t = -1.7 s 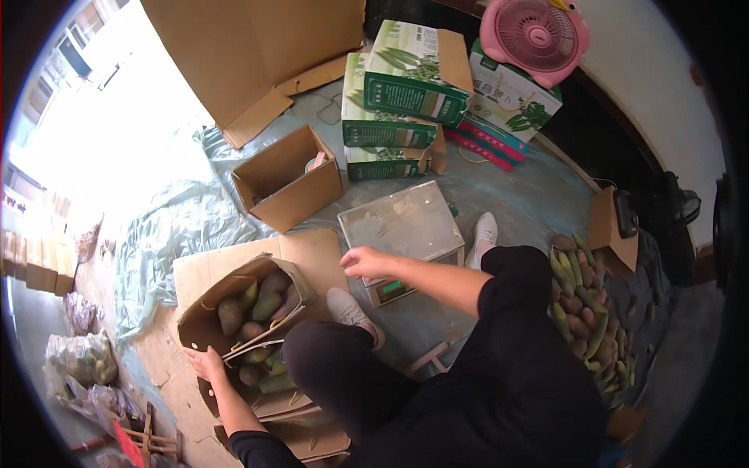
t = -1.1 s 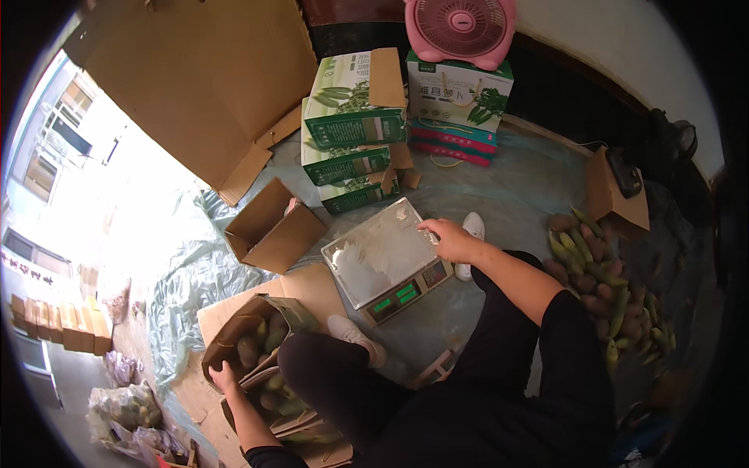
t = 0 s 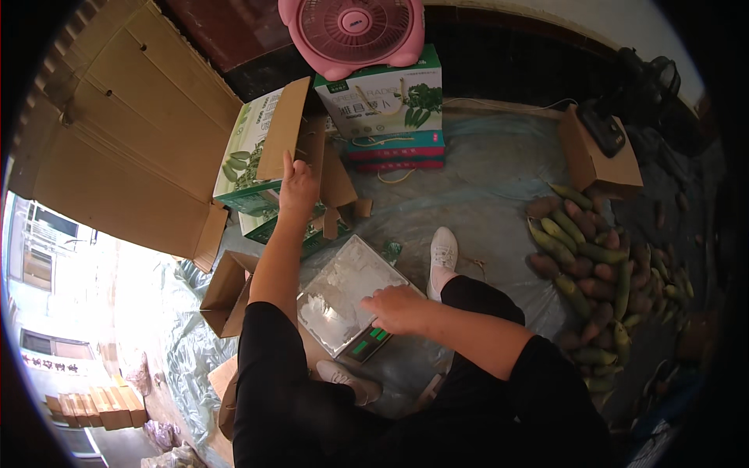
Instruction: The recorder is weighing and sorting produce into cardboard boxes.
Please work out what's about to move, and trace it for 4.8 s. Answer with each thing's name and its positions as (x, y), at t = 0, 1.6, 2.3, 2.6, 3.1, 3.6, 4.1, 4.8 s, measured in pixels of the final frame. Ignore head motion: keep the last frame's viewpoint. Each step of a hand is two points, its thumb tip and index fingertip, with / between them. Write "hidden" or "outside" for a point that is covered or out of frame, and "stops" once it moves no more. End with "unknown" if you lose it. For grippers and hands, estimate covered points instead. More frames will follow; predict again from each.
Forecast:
green and white cardboard gift box with yellow handles: (269, 146) (309, 311) (332, 302) (324, 290) (322, 291) (305, 287) (305, 286) (318, 287)
left hand: (309, 185)/(308, 174) (253, 386)/(258, 379) (324, 355)/(315, 335) (316, 354)/(307, 342) (306, 353)/(299, 345) (295, 349)/(290, 339) (296, 348)/(291, 337) (308, 354)/(299, 340)
right hand: (377, 325)/(373, 310) (375, 290)/(365, 296) (380, 303)/(370, 293) (529, 315)/(526, 306) (517, 388)/(517, 383) (566, 368)/(565, 365) (500, 424)/(501, 405) (494, 420)/(494, 407)

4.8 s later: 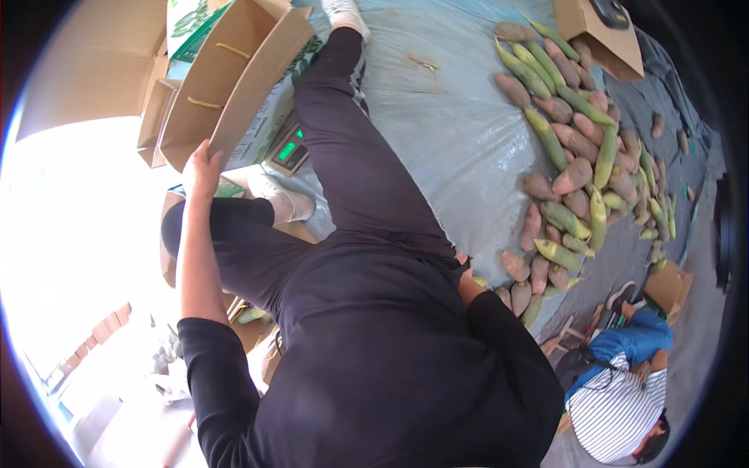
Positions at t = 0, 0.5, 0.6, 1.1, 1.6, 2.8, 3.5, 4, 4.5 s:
slender reddish-brown radish: hidden (474, 228) (488, 192) (235, 49) hidden hidden hidden hidden (203, 94)
thick green radish: (479, 282) (479, 282) (479, 282) hidden hidden (468, 278) (475, 269) (464, 111) (147, 44)
right hand: (445, 265)/(446, 249) (475, 244)/(483, 232) (483, 208)/(492, 195) (262, 45)/(242, 27) (357, 54)/(355, 38) (436, 277)/(432, 263) (452, 262)/(458, 251) (472, 120)/(494, 101) (205, 43)/outside

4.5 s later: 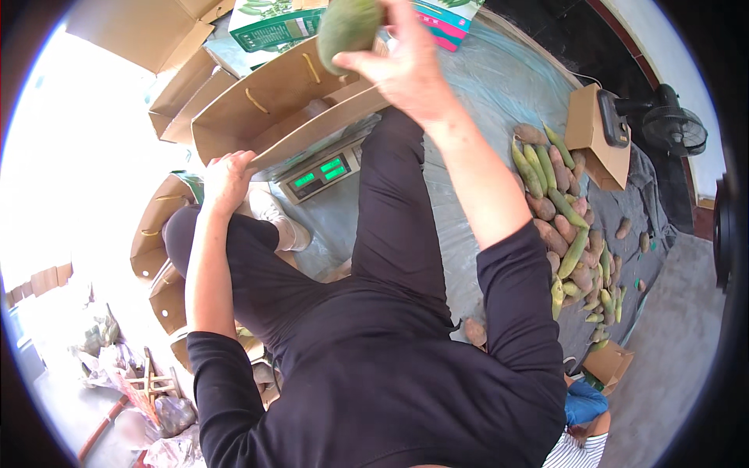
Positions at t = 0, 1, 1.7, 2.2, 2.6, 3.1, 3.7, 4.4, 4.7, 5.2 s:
green and white cardboard gift box with yellow handles: (290, 105) (287, 103) (277, 90) (274, 95) (281, 98) (290, 97) (283, 111) (296, 109) (292, 109) (287, 103)
thick green radish: (349, 29) hidden hidden hidden hidden hidden (329, 97) stops
green radish with pale tip: hidden hidden (397, 350) (392, 344) (422, 316) (471, 264) (346, 63) hidden hidden hidden
left hand: (252, 169)/(253, 156) (237, 158)/(234, 144) (224, 148)/(224, 134) (226, 150)/(226, 136) (230, 155)/(230, 142) (239, 159)/(235, 141) (247, 164)/(245, 148) (245, 159)/(241, 141) (243, 160)/(240, 145) (237, 159)/(236, 144)
right hand: (346, 58)/(368, 5) (459, 256)/(462, 245) (407, 353)/(406, 343) (391, 353)/(399, 343) (394, 333)/(390, 335) (476, 275)/(492, 264) (378, 81)/(407, 49) (455, 284)/(459, 279) (419, 350)/(419, 343) (413, 349)/(413, 342)

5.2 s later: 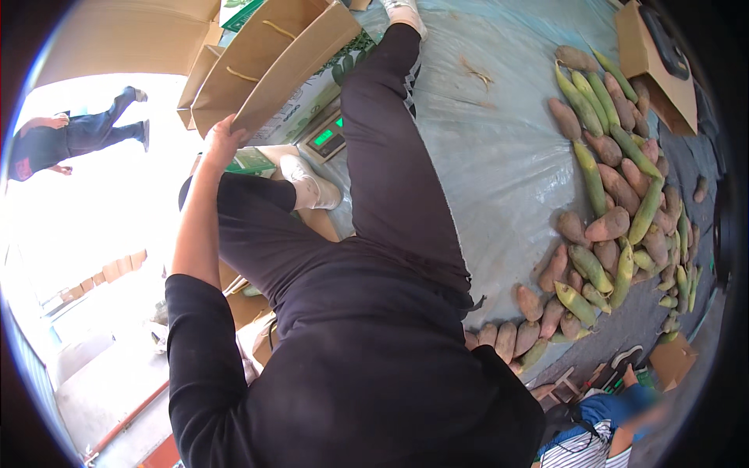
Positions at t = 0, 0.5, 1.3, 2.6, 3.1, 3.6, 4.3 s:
reddish-brown radish: (472, 340) (468, 337) (495, 241) hidden hidden hidden (254, 102)
long pinkish-red radish: (554, 267) (554, 267) (554, 267) (554, 267) (557, 258) (544, 253) (527, 154)
right hand: (462, 317)/(464, 309) (458, 337)/(461, 330) (517, 250)/(528, 238) (544, 187)/(550, 181) (549, 268)/(561, 271) (532, 266)/(556, 260) (513, 159)/(536, 148)

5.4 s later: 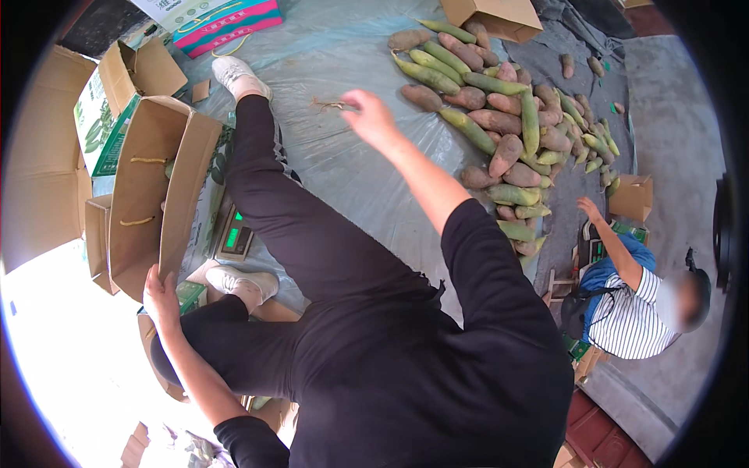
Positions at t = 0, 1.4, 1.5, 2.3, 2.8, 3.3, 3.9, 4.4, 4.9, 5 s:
long yellow-green radish: (468, 130) (439, 143) (426, 152) (208, 55) (159, 197) hidden hidden hidden hidden hidden
plump reddish-brown radish: (506, 156) (506, 156) (506, 156) (506, 156) (506, 156) (454, 131) (451, 138) (424, 139) (254, 68) (186, 91)
left hand: (169, 276)/(159, 264) (168, 291)/(156, 282) (169, 286)/(159, 277) (172, 279)/(162, 265) (170, 275)/(159, 264) (171, 273)/(159, 263) (173, 278)/(162, 269) (171, 277)/(166, 269) (175, 274)/(170, 264) (175, 274)/(170, 264)
right hand: (344, 115)/(346, 100) (455, 150)/(454, 142) (446, 157)/(445, 147) (237, 94)/(231, 45) (186, 148)/(176, 117) (435, 148)/(450, 139) (440, 142)/(446, 148) (424, 141)/(423, 148) (267, 82)/(260, 69) (190, 112)/(186, 92)

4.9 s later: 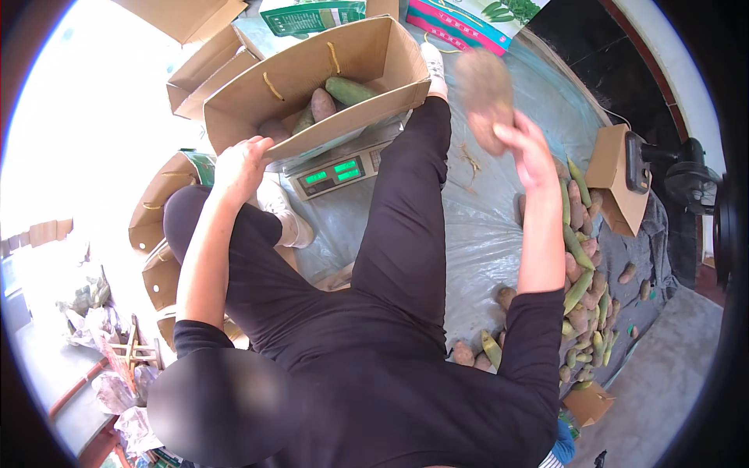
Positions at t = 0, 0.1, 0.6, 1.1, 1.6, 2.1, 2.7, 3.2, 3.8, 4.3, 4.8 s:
plump reddish-brown radish: (485, 99) (435, 59) (298, 103) stops
oval brown radish: (528, 214) (528, 214) (528, 214) (528, 214) (528, 214) (528, 214) (518, 208) (507, 220) (476, 45) (362, 81) (362, 81)
left hand: (265, 160)/(270, 148) (265, 160)/(270, 148) (269, 157)/(273, 143) (271, 156)/(268, 136) (265, 152)/(262, 135) (264, 150)/(264, 134) (245, 162)/(243, 143) (267, 155)/(264, 138) (268, 155)/(264, 140) (260, 147)/(255, 134) (259, 143)/(254, 133)
right hand: (498, 127)/(491, 107) (457, 90)/(447, 65) (460, 160)/(463, 148) (451, 258)/(452, 253) (448, 258)/(450, 253) (492, 247)/(501, 243) (512, 221)/(534, 216) (498, 231)/(512, 227) (467, 68)/(479, 40) (475, 123)/(486, 109) (470, 236)/(474, 230)

